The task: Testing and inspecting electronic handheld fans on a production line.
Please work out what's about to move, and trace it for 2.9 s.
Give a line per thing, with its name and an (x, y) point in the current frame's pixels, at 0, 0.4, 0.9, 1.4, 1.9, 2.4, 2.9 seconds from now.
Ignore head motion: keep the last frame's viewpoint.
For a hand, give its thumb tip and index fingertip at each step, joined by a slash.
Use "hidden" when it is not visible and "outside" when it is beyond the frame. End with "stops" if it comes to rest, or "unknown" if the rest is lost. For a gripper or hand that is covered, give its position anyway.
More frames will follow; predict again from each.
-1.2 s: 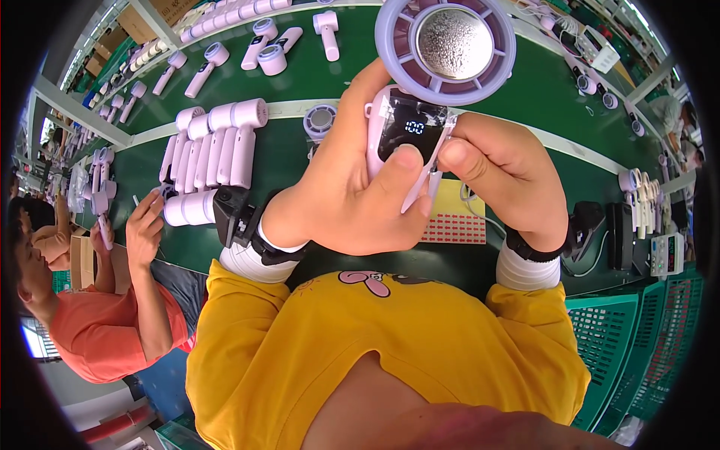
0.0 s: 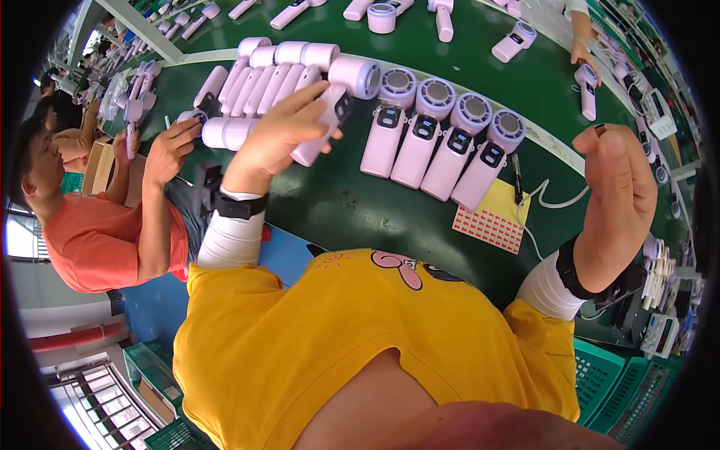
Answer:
lilac handheld fan: (332, 109) (308, 107) (316, 149) (313, 144) (313, 144) (313, 144) hidden
lilac handheld fan: (514, 42) (514, 42) (514, 42) (514, 42) (514, 42) (579, 52) (532, 34)
white charging cable: (544, 186) (553, 184) (560, 188) (589, 188) (557, 171) (542, 183) (555, 233)
left hand: (328, 116)/(338, 94) (291, 80)/(287, 49) (362, 81)/(354, 64) (333, 93)/(332, 81) (332, 89)/(327, 76) (464, 106)/(470, 92) (549, 89)/(546, 58)
right hand: (608, 137)/(588, 140) (631, 151)/(611, 144) (648, 171)/(623, 152) (683, 177)/(662, 154) (568, 59)/(571, 69) (542, 66)/(547, 78) (526, 146)/(526, 83)

